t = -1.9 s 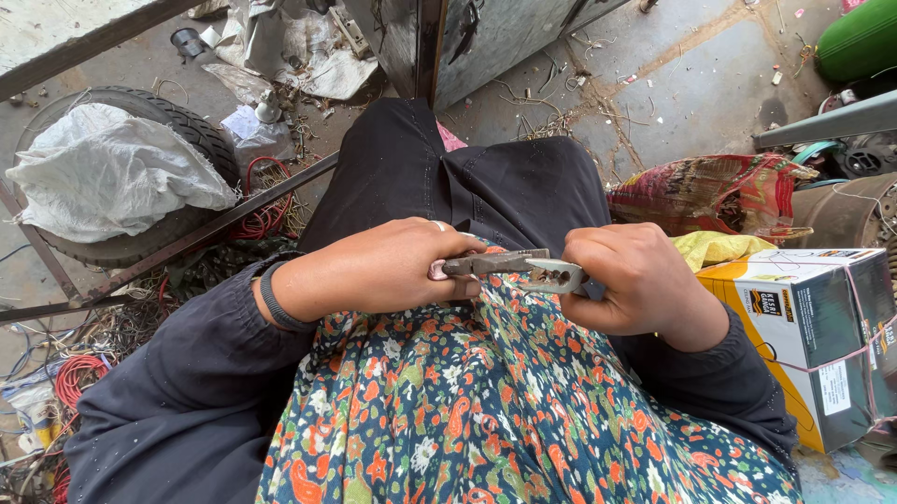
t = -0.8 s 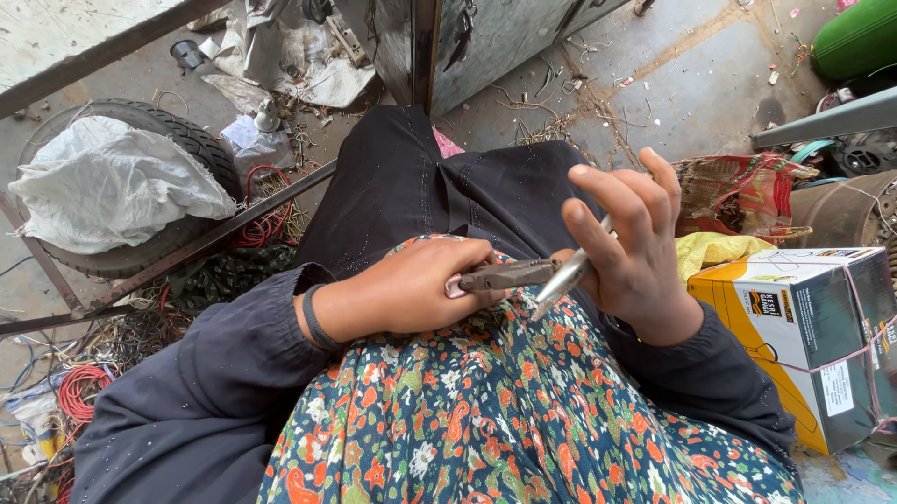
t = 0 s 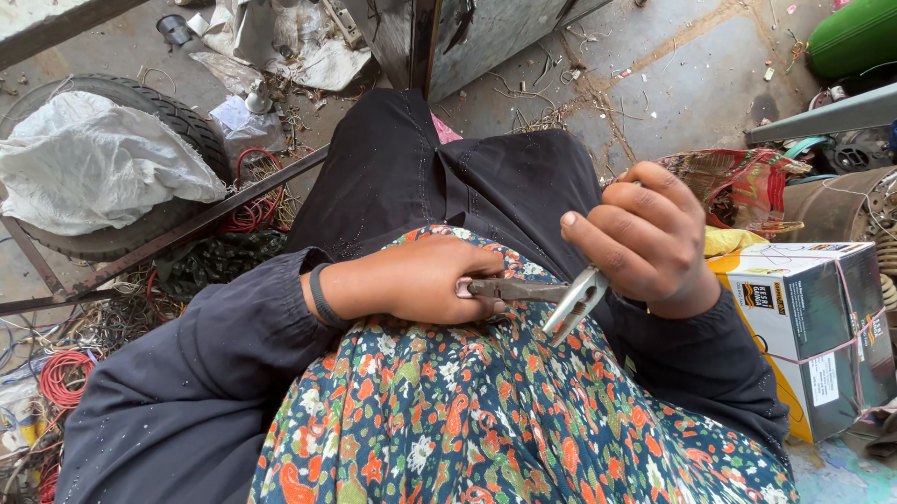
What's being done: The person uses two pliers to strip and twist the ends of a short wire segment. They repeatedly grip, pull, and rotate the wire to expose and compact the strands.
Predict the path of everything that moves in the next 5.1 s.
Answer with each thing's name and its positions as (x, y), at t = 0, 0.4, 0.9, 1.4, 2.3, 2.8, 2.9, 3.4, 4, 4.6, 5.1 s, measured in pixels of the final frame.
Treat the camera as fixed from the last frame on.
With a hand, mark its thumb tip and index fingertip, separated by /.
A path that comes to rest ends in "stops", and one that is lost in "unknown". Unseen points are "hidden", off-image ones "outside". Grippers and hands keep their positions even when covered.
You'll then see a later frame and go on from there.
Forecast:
dark combination pliers with pink handles: (498, 288) (512, 276) (525, 259) (525, 271) (509, 254) (501, 227) (499, 221) (507, 220) (509, 225) (500, 208) (505, 217)
silver long-nose pliers: (589, 287) (611, 267) (619, 230) (616, 255) (582, 231) (596, 209) (612, 201) (640, 216) (626, 224) stops
short wire piece with metal terminal: hidden hidden hidden hidden hidden (572, 213) (571, 210) (571, 204) (568, 199) (568, 186) (572, 195)
left hand: (499, 312)/(476, 294) (511, 320)/(498, 307) (529, 313)/(514, 308) (509, 325)/(504, 323) (500, 306)/(506, 308) (506, 264)/(499, 257) (509, 244)/(491, 234) (515, 246)/(497, 234) (519, 254)/(512, 234) (514, 227)/(505, 215) (514, 242)/(499, 229)
right hand: (575, 228)/(566, 216) (589, 192)/(587, 182) (589, 165)/(594, 142) (593, 173)/(593, 164) (550, 196)/(537, 154) (562, 220)/(554, 145) (575, 208)/(561, 151) (561, 240)/(573, 185) (568, 216)/(576, 180) (559, 257)/(583, 172) (558, 227)/(582, 181)

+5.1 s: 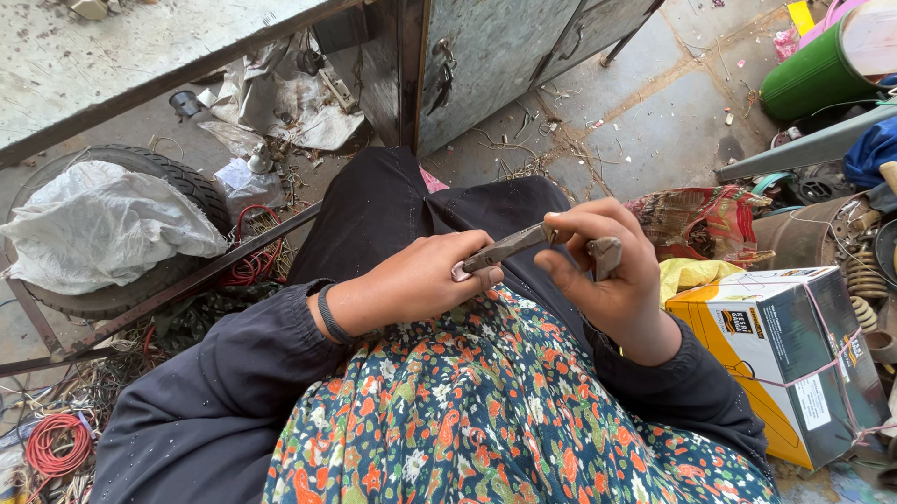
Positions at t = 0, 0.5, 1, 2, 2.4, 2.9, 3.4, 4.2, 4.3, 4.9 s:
dark combination pliers with pink handles: (493, 253) (497, 260) (463, 210) (425, 188) (448, 212) (451, 209) (454, 210) (467, 303) (477, 304) (504, 335)
silver long-nose pliers: (604, 255) (587, 258) (609, 225) (528, 274) (526, 258) (528, 249) (533, 245) (557, 297) (565, 286) (592, 312)
short wire piece with metal terminal: (551, 231) (535, 207) (520, 184) (494, 202) hidden hidden hidden hidden hidden hidden
left hand: (502, 276)/(489, 265) (503, 285)/(501, 255) (475, 228)/(463, 214) (424, 192)/(430, 160) (444, 219)/(456, 188) (442, 214)/(455, 183) (445, 214)/(451, 191) (480, 332)/(471, 323) (493, 332)/(492, 320) (493, 380)/(474, 383)
right hand: (540, 259)/(557, 218) (553, 255)/(546, 222) (570, 243)/(562, 201) (533, 293)/(517, 269) (531, 289)/(532, 249) (516, 334)/(527, 244) (526, 271)/(542, 259) (555, 312)/(537, 286) (546, 291)/(540, 256) (550, 246)/(546, 240)

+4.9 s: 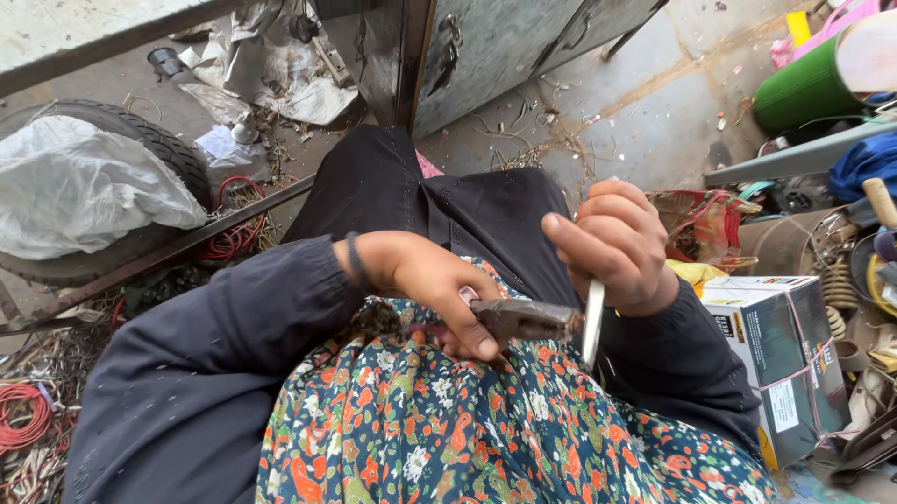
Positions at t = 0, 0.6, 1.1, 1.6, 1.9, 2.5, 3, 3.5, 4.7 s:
dark combination pliers with pink handles: (502, 316) (496, 249) (497, 255) (467, 217) (436, 175) (455, 197) (462, 207) (464, 212) (476, 309)
silver long-nose pliers: (596, 297) (651, 246) (632, 252) (561, 246) (510, 264) (539, 261) (537, 254) (540, 252) (567, 306)
short wire piece with metal terminal: hidden (565, 233) (562, 246) (539, 208) (511, 172) (529, 209) (529, 221) hidden (544, 311)
left hand: (489, 361)/(467, 363) (498, 271)/(487, 260) (489, 273)/(477, 259) (459, 231)/(449, 220) (426, 194)/(415, 172) (442, 204)/(439, 185) (444, 214)/(445, 189) (449, 221)/(446, 199) (467, 349)/(441, 351)
right hand: (556, 227)/(555, 219) (604, 256)/(600, 232) (567, 245)/(576, 239) (533, 263)/(525, 248) (505, 304)/(482, 265) (516, 316)/(515, 259) (516, 306)/(509, 252) (510, 301)/(516, 266) (551, 314)/(546, 290)

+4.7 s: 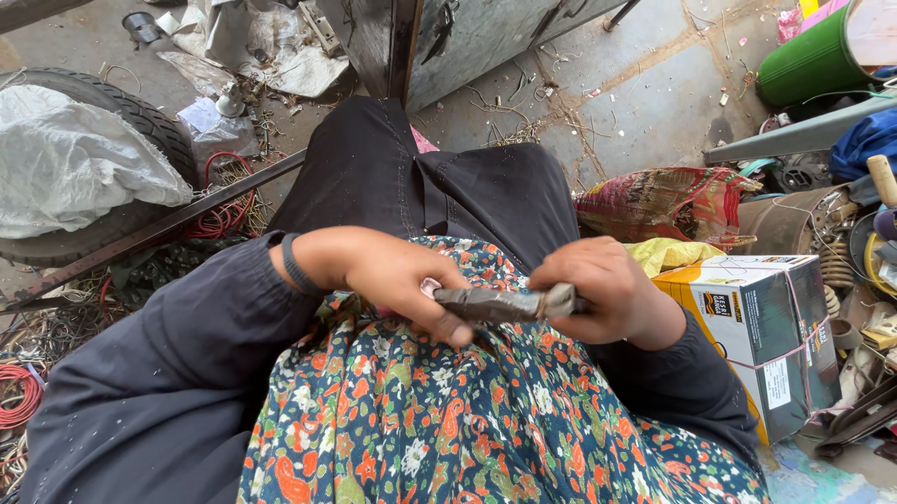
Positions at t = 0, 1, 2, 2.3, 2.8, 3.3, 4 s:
dark combination pliers with pink handles: (469, 301) (470, 290) (471, 292) (464, 285) (462, 261) (443, 220) (455, 228)
silver long-nose pliers: (563, 298) (634, 263) (615, 285) (610, 262) (575, 179) (505, 229) (561, 250)
short wire piece with metal terminal: (540, 304) (543, 284) (541, 288) (530, 282) (521, 252) (491, 186) (507, 210)
left hand: (460, 342)/(433, 343) (463, 326)/(439, 331) (467, 329)/(445, 336) (461, 325)/(445, 331) (462, 300)/(447, 310) (465, 254)/(449, 253) (469, 254)/(463, 255)
right hand: (546, 306)/(542, 282) (573, 280)/(575, 239) (551, 307)/(552, 264) (544, 270)/(550, 251) (536, 178)/(534, 169) (490, 262)/(479, 231) (531, 280)/(534, 241)

